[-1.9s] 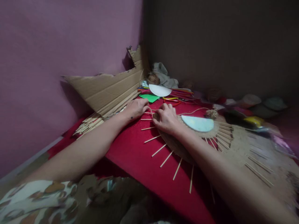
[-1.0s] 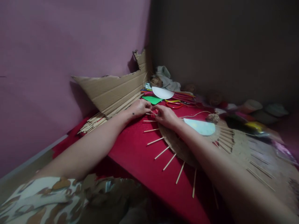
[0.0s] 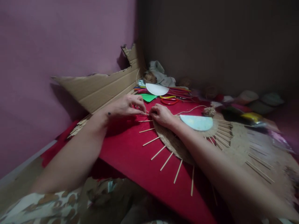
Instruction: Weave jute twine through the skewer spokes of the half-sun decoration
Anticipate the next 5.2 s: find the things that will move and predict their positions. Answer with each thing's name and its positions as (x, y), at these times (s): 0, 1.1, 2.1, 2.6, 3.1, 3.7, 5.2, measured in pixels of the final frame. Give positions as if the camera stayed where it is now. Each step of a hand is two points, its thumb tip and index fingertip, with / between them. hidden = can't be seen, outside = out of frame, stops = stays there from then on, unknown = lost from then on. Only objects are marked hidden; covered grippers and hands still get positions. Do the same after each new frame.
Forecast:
half-sun skewer decoration: (197, 137) (199, 139) (198, 138) (199, 138) (199, 139) (199, 139) (202, 140)
jute twine strand: (146, 113) (138, 116) (146, 116) (152, 124) (151, 122) (148, 122) (158, 124)
left hand: (146, 114)/(144, 115) (143, 102)/(138, 107) (146, 124)/(144, 121) (160, 132)/(150, 132) (146, 133)/(146, 135) (140, 131)/(139, 134) (155, 133)/(155, 137)
right hand: (152, 113)/(149, 116) (153, 122)/(150, 124) (152, 123)/(148, 123) (152, 125)/(148, 125) (155, 124)/(149, 122) (153, 124)/(149, 122) (158, 128)/(155, 126)

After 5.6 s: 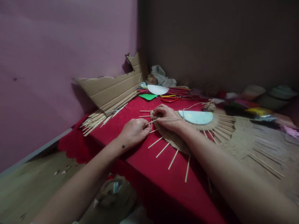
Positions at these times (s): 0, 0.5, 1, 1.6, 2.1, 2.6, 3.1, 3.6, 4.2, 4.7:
jute twine strand: (156, 120) (157, 119) (159, 121) (162, 126) (161, 130) (160, 131) (157, 130) (156, 129) (168, 128) (177, 127)
left hand: (148, 127)/(147, 133) (152, 127)/(151, 132) (153, 128)/(150, 132) (152, 133)/(149, 137) (152, 139)/(154, 140) (149, 141)/(154, 143) (150, 140)/(150, 143) (149, 142)/(154, 140) (157, 143)/(161, 124) (161, 124)/(167, 113)
right hand: (158, 119)/(154, 118) (160, 118)/(154, 116) (163, 118)/(158, 118) (162, 128)/(158, 128) (163, 130)/(159, 130) (161, 140)/(158, 140) (157, 135)/(157, 137) (159, 134)/(157, 133) (163, 130)/(161, 133) (163, 135)/(163, 139)

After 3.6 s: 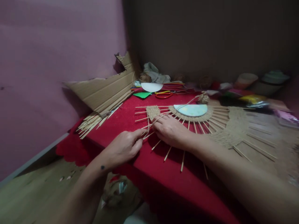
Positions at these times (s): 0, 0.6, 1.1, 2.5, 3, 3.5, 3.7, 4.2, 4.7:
half-sun skewer decoration: (192, 124) (193, 124) (194, 123) (191, 121) (190, 119) (193, 121) (193, 120) (192, 117) (191, 117)
jute twine strand: (150, 125) (162, 123) (171, 121) (176, 122) (178, 124) (181, 127) (181, 129) (183, 131) (184, 130)
left hand: (144, 139)/(149, 137) (152, 139)/(155, 120) (153, 120)/(159, 108) (152, 105)/(149, 104) (147, 97)/(147, 99) (161, 113)/(161, 105) (161, 113)/(159, 101) (154, 109)/(157, 103) (156, 113)/(160, 108)
right hand: (154, 130)/(153, 129) (157, 125)/(156, 129) (158, 131)/(158, 134) (164, 132)/(169, 133) (163, 131)/(164, 133) (162, 130)/(165, 131) (162, 130)/(164, 131) (161, 129)/(161, 131) (165, 128)/(164, 132)

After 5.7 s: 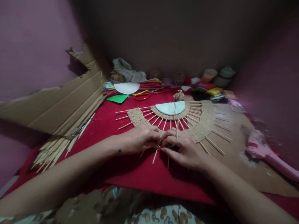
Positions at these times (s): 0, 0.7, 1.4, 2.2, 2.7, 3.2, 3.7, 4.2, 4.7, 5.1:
jute twine strand: (176, 131) (167, 137) (166, 163) (169, 155) (171, 154) (170, 149) (186, 142) (184, 155) (185, 155) (186, 168)
small jute twine ball: (179, 96) (179, 96) (179, 96) (179, 96) (179, 96) (179, 96) (179, 96) (179, 96) (179, 96) (169, 98)
left hand: (160, 145)/(158, 148) (157, 147)/(159, 152) (154, 147)/(151, 151) (156, 150)/(157, 154) (159, 150)/(155, 153) (156, 145)/(156, 147) (156, 144)/(157, 145) (171, 145)/(169, 148) (176, 154)/(175, 152) (176, 148)/(170, 151)
right hand: (163, 149)/(163, 151) (161, 158)/(155, 156) (176, 152)/(172, 137) (160, 179)/(153, 169) (163, 181)/(155, 169) (173, 159)/(169, 160) (193, 149)/(188, 150) (195, 158)/(189, 158) (196, 158)/(190, 158) (194, 175)/(195, 184)

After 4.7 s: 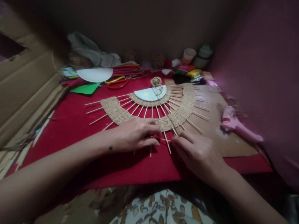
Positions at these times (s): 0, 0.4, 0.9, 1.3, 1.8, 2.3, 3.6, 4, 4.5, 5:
jute twine strand: (168, 141) (169, 153) (178, 135) (178, 116) (171, 121) (175, 119) (191, 132) (187, 106) (182, 114) (185, 122)
small jute twine ball: (156, 82) (147, 83) (142, 83) stops
left hand: (159, 141)/(158, 139) (159, 136)/(153, 139) (155, 137)/(158, 129) (155, 130)/(153, 121) (145, 129)/(148, 121) (173, 129)/(169, 132) (169, 131)/(170, 134) (166, 129)/(168, 116) (160, 130)/(159, 124) (179, 128)/(178, 127)
right hand: (178, 142)/(173, 143) (177, 158)/(178, 166) (185, 134)/(184, 139) (182, 120)/(181, 125) (176, 124)/(175, 129) (182, 125)/(179, 129) (201, 133)/(198, 137) (192, 112)/(190, 116) (189, 122)/(186, 126) (190, 121)/(186, 122)

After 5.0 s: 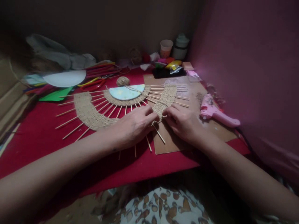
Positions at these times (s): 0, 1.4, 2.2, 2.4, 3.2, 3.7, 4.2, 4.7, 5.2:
jute twine strand: (162, 117) (176, 121) (163, 106) (159, 108) (172, 115) (177, 119) (177, 113) (168, 93) (167, 95)
small jute twine ball: (123, 82) (140, 77) (142, 80) stops
right hand: (166, 116)/(164, 118) (186, 119)/(184, 122) (170, 112)/(167, 114) (165, 118)/(164, 121) (179, 111)/(177, 115) (189, 119)/(186, 122) (185, 107)/(184, 112) (177, 98)/(174, 101) (177, 102)/(177, 108)

